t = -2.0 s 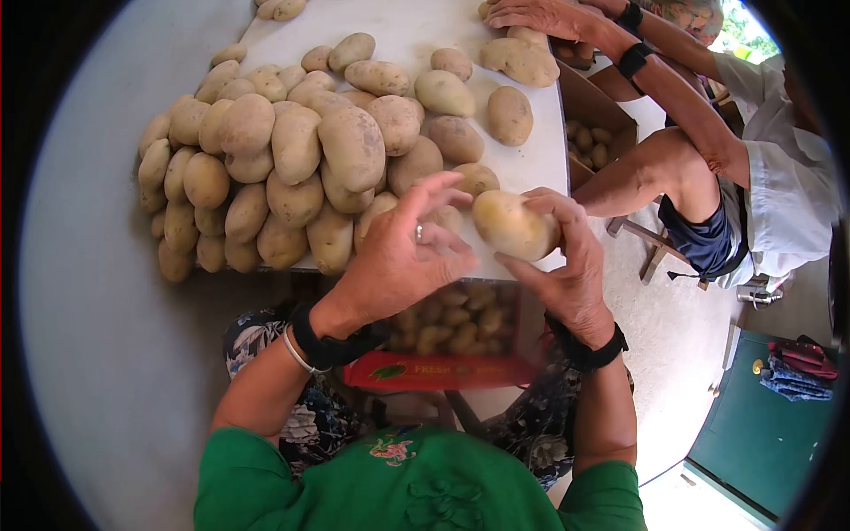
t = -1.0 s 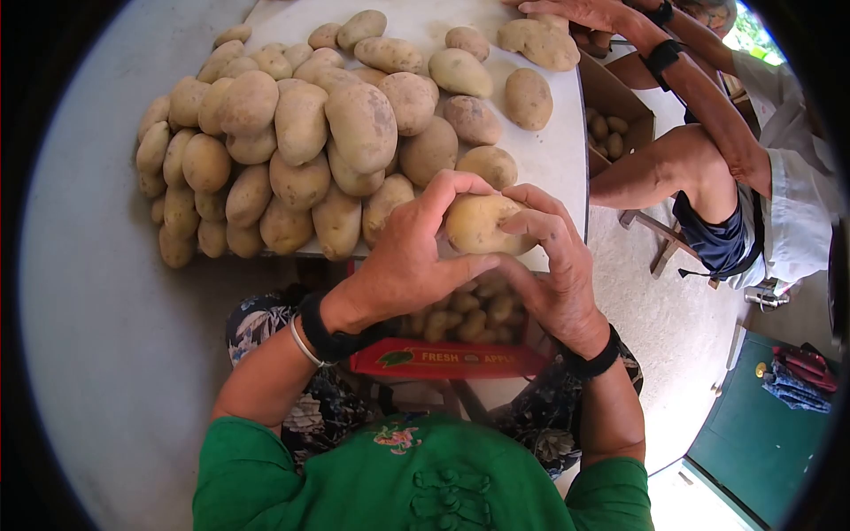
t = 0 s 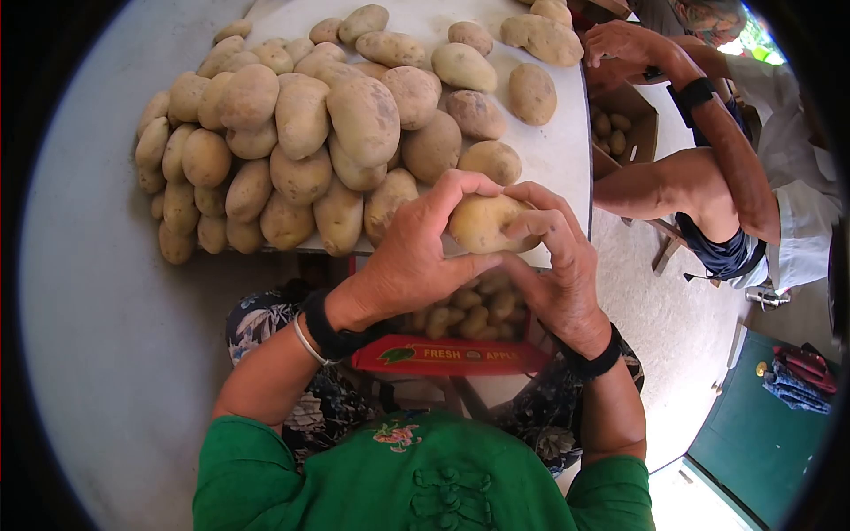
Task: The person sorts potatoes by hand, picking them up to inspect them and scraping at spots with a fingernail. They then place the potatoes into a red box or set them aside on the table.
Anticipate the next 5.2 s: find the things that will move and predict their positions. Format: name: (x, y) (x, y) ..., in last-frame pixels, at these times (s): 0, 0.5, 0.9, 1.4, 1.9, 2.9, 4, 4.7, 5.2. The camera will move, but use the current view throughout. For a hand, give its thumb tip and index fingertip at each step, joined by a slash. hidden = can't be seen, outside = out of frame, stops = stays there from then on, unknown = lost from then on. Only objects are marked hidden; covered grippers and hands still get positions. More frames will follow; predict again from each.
yellowish oval potato: (493, 223) (491, 224) (489, 221) (490, 222) (490, 224) (447, 227) (467, 319) hidden hidden
small blemished tan potato: (491, 163) (491, 163) (491, 163) (491, 163) (491, 163) (491, 163) (491, 163) (491, 163) (505, 181)
left hand: (503, 259)/(493, 188) (500, 260)/(491, 188) (502, 257)/(488, 186) (496, 257)/(491, 188) (499, 260)/(492, 191) (423, 183)/(458, 174) (491, 327)/(498, 288) (487, 339)/(481, 323) (477, 305)/(473, 300)
right hand: (500, 257)/(512, 231) (496, 258)/(509, 218) (496, 255)/(509, 215) (501, 257)/(508, 219) (500, 259)/(517, 236) (512, 268)/(505, 257) (613, 169)/(615, 177) (528, 186)/(515, 144) (512, 193)/(522, 155)

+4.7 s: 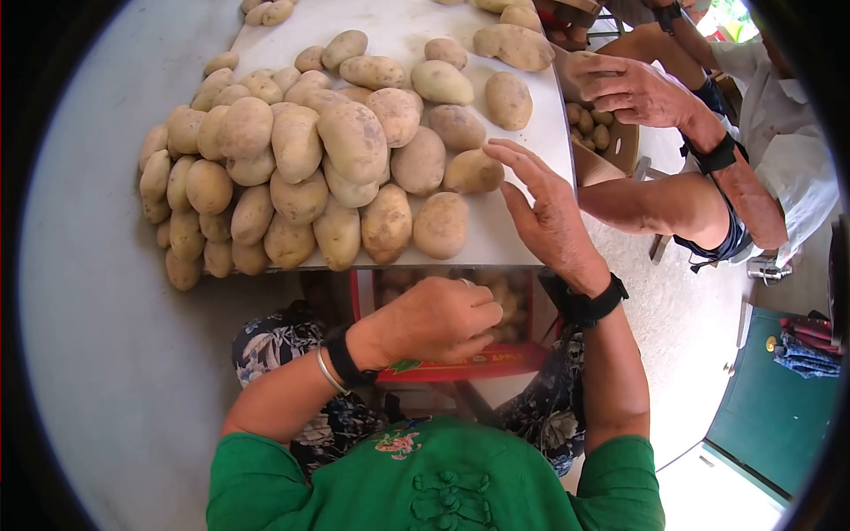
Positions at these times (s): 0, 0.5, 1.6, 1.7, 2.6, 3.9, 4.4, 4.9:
small blemished tan potato: (473, 171) (486, 186) (510, 189) (508, 186) (462, 219) (462, 209) (461, 206) (456, 202)
left hand: (485, 339)/(477, 323) (472, 306)/(467, 301) (469, 276)/(469, 268) (468, 273)/(468, 265) (476, 250)/(465, 186) (475, 240)/(465, 179) (472, 235)/(461, 182) (470, 227)/(451, 169)
right hand: (508, 187)/(490, 149) (494, 196)/(500, 159) (514, 213)/(520, 167) (511, 212)/(517, 169) (471, 258)/(480, 212) (474, 242)/(490, 205) (472, 240)/(495, 228) (489, 229)/(518, 215)

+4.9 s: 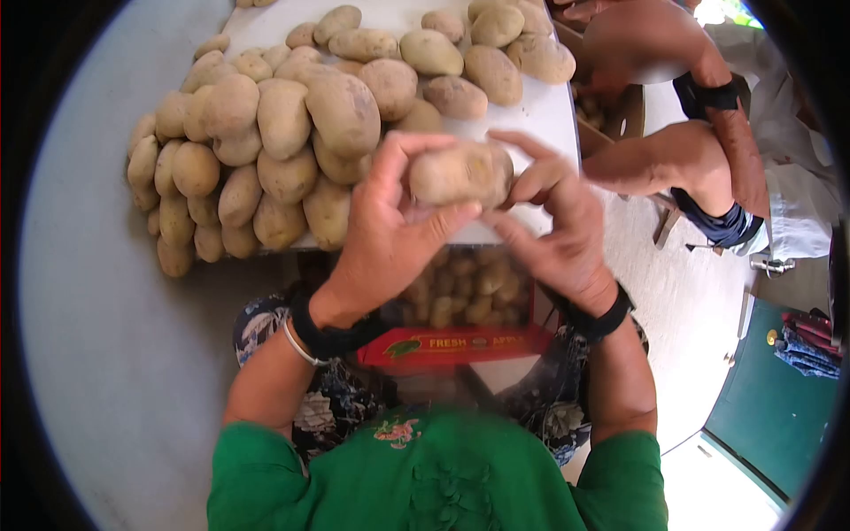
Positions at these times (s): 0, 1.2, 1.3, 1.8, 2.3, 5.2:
pinkish-brown oval potato: (454, 97) (454, 97) (454, 97) (454, 97) (458, 90) (508, 178)
left hand: (475, 203)/(454, 140) (546, 351)/(571, 330) (573, 432)/(600, 410) outside outside outside
right hand: (495, 205)/(526, 191) (686, 143)/(642, 147) (669, 133)/(626, 132) (510, 123)/(507, 83) (456, 128)/(444, 95) (511, 198)/(501, 166)

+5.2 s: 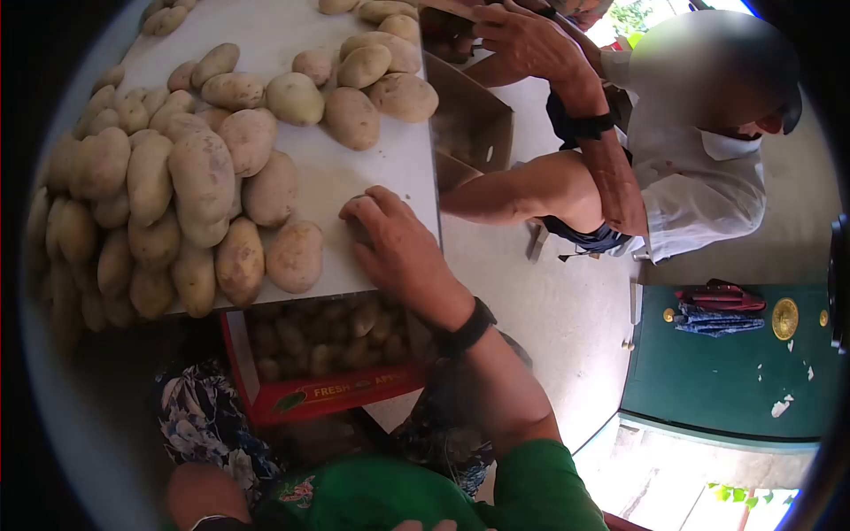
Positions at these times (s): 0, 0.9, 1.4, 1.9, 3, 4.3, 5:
pinkish-brown oval potato: (363, 224) (374, 228) hidden hidden (388, 226) hidden (375, 233)

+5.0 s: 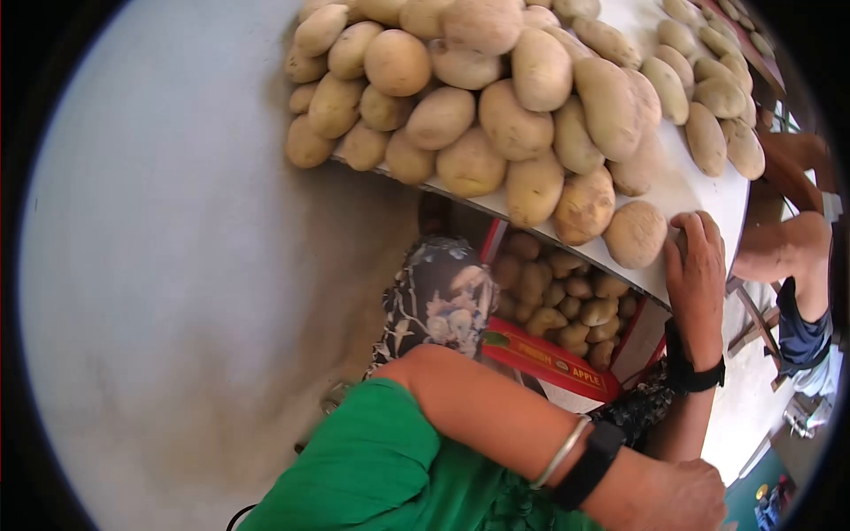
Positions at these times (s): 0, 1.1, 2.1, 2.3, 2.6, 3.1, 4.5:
pinkish-brown oval potato: (681, 244) hidden (744, 277) (750, 279) (751, 280) (743, 277) hidden
left hand: outside/(712, 523) (720, 248)/(725, 234) (523, 114)/(564, 119) (611, 277)/(626, 262) (633, 375)/(632, 368) (620, 371)/(619, 368) (617, 257)/(667, 220)
right hand: (677, 245)/(680, 223) (686, 222)/(697, 197) (765, 262)/(755, 235) (770, 266)/(760, 235) (768, 265)/(760, 237) (764, 251)/(750, 234) (581, 321)/(583, 310)

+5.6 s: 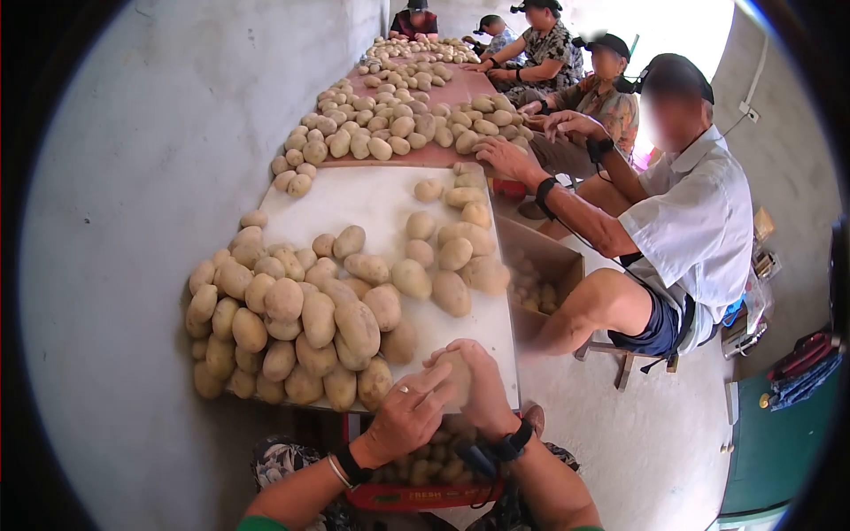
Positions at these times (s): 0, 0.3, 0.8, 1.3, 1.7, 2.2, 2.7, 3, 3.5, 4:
round tan potato: (450, 380) (510, 340) (519, 341) (478, 397) (421, 443) hidden hidden hidden hidden hidden
large oblong potato: (357, 328) (357, 328) (357, 328) (357, 328) (357, 328) (357, 328) (360, 323) (369, 321) (431, 397) (425, 398)
left hand: (440, 407)/(451, 385) (393, 363)/(394, 338) (387, 364)/(397, 346) (370, 342)/(380, 313) (368, 344)/(374, 307) (370, 352)/(358, 302) (373, 345)/(367, 306) (375, 351)/(381, 320) (427, 420)/(428, 377) (403, 384)/(413, 370)
right hand: (467, 347)/(449, 344) (535, 315)/(506, 310) (544, 312)/(519, 307) (485, 378)/(465, 360) (421, 461)/(413, 436) (391, 448)/(395, 445) (460, 351)/(449, 355) (473, 344)/(458, 344) (432, 369)/(416, 361) (426, 382)/(403, 379)

